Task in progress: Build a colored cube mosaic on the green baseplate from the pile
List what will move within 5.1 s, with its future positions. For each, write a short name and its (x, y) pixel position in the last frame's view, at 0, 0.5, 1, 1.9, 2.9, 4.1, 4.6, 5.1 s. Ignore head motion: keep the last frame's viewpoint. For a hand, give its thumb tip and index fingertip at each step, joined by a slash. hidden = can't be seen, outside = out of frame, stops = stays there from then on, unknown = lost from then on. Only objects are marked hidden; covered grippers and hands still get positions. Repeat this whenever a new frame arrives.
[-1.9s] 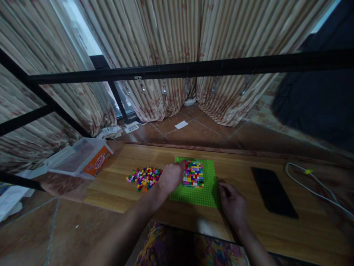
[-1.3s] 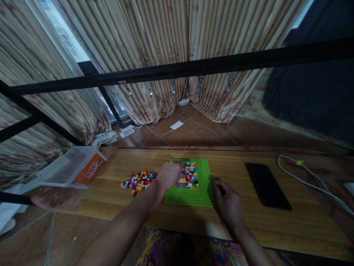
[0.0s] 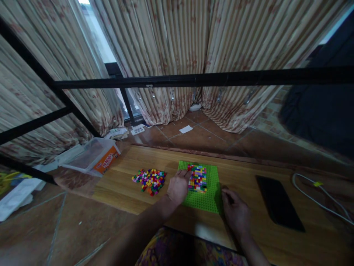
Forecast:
left hand: (186, 180)/(192, 174) (151, 186)/(155, 182) (142, 194)/(143, 192) (185, 175)/(188, 172) (188, 175)/(189, 171) unknown
right hand: (224, 194)/(222, 192) (224, 196)/(224, 193) (224, 196)/(225, 193) (225, 193)/(222, 191) (225, 193)/(222, 191) (225, 194)/(222, 192) (224, 194)/(224, 192) (172, 199)/(171, 196)

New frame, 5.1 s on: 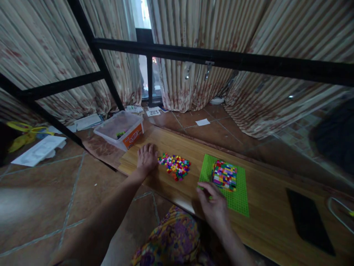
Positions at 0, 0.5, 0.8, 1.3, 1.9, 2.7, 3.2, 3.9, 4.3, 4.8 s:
small green cube: hidden hidden hidden hidden hidden hidden hidden (191, 178) (239, 180) (234, 178)
right hand: (202, 189)/(199, 185) (183, 179)/(181, 177) (200, 179)/(198, 178) (242, 179)/(241, 178) (238, 174)/(235, 176) (240, 180)/(240, 180) (191, 181)/(186, 181) (193, 178)/(191, 179) (238, 180)/(239, 180) (237, 177)/(235, 176)

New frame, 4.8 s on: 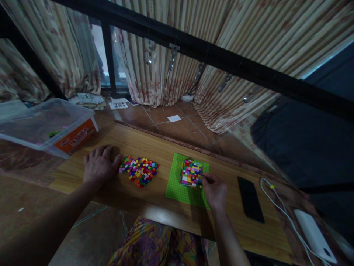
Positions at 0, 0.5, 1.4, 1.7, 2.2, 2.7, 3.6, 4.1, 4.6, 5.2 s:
right hand: (203, 176)/(201, 175) (202, 175)/(201, 175) (202, 179)/(198, 175) (193, 183)/(207, 174) (181, 181)/(202, 166) (185, 189)/(188, 181) (157, 188)/(153, 188) (208, 181)/(205, 179) (202, 176)/(201, 175) (202, 175)/(202, 175)

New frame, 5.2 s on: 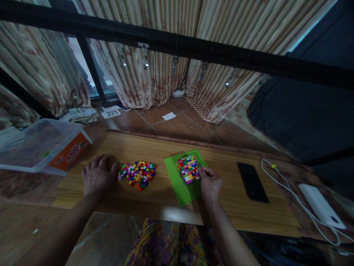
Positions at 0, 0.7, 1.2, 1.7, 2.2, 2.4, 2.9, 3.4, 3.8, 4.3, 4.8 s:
right hand: (200, 168)/(200, 168) (192, 175)/(192, 171) (156, 177)/(152, 175) (165, 184)/(161, 185) (206, 173)/(204, 173) (204, 170)/(201, 171) (202, 169)/(200, 171) (201, 168)/(200, 170) (210, 171)/(205, 172) (163, 179)/(159, 176) (157, 172)/(152, 174)

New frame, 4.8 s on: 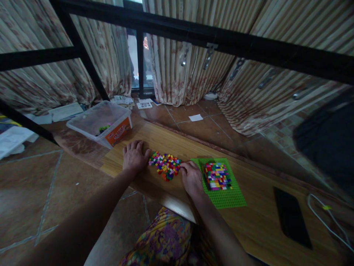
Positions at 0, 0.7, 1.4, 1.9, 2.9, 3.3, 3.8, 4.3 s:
right hand: (183, 168)/(178, 169) (185, 175)/(180, 175) (235, 184)/(233, 180) (231, 179)/(232, 175) (231, 178)/(231, 177) (230, 192)/(229, 188) (169, 184)/(165, 184) (173, 184)/(170, 186)

